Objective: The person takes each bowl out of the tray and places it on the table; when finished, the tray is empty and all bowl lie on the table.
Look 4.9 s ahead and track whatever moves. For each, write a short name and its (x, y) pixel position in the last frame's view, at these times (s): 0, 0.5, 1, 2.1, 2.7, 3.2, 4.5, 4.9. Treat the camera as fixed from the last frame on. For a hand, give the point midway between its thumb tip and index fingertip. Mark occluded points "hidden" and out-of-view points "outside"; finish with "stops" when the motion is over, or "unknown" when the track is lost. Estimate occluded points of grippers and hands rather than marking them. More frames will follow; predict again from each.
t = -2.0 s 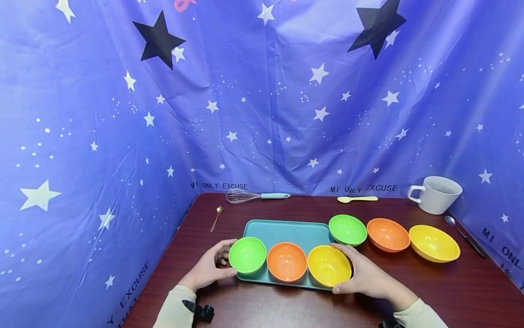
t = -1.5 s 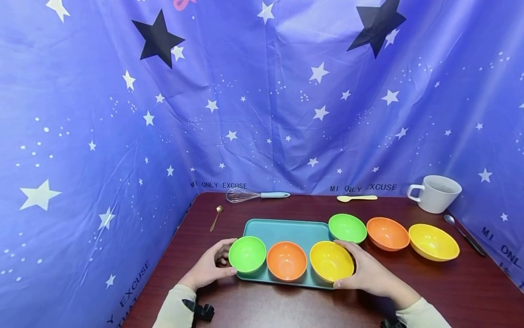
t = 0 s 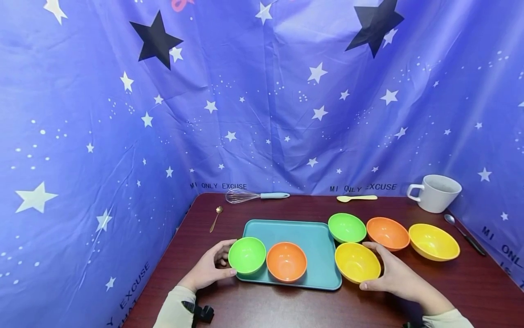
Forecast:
orange plastic bowl: (287, 261) (287, 261) (287, 261) (287, 261) (287, 261) (286, 261) (287, 258) (298, 250)
right hand: (366, 264) (367, 264) (367, 252) (309, 252) (297, 260) (293, 264) (294, 260) (303, 254)

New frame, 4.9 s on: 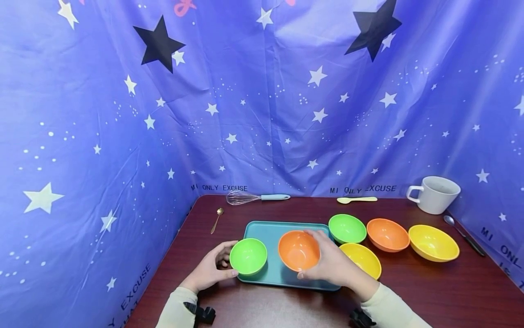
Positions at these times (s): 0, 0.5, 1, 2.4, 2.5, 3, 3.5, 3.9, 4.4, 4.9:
orange plastic bowl: (299, 251) (315, 244) (333, 243) (402, 256) (406, 259) (410, 270) stops
right hand: (303, 254) (319, 247) (338, 245) (410, 257) (414, 259) (418, 269) (415, 273) (417, 272) stops

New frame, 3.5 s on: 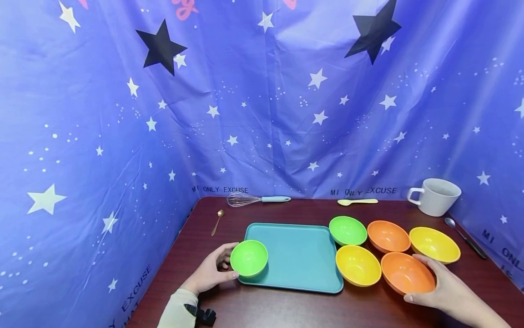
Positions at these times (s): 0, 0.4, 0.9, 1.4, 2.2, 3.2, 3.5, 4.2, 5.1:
left hand: (241, 260) (242, 260) (241, 260) (241, 260) (241, 260) (241, 272) stops
right hand: (416, 275) (417, 274) (420, 274) (420, 272) (422, 266) (370, 239) (344, 237) (303, 246) (271, 255)

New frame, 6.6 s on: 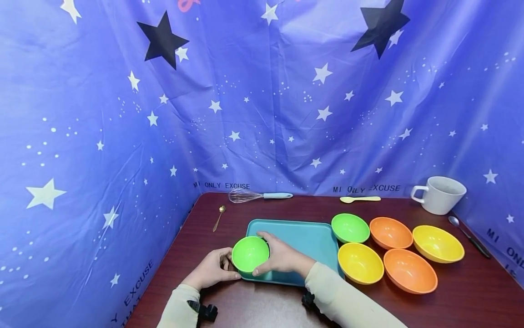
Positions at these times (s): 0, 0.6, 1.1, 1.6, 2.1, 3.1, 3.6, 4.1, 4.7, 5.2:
green plastic bowl: (251, 254) (250, 254) (256, 248) (266, 246) (282, 245) (333, 239) (376, 238) (423, 244) (461, 264) (475, 283)
right hand: (258, 253) (257, 254) (262, 249) (272, 246) (289, 246) (341, 242) (384, 241) (432, 246) (475, 262) (488, 280)

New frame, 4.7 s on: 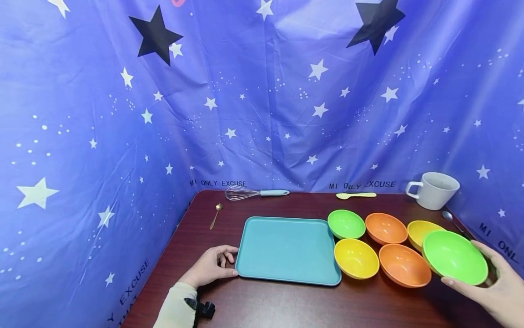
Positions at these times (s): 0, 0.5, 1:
green plastic bowl: (454, 259) (468, 277) (462, 278)
right hand: (468, 256) (480, 274) (475, 279)

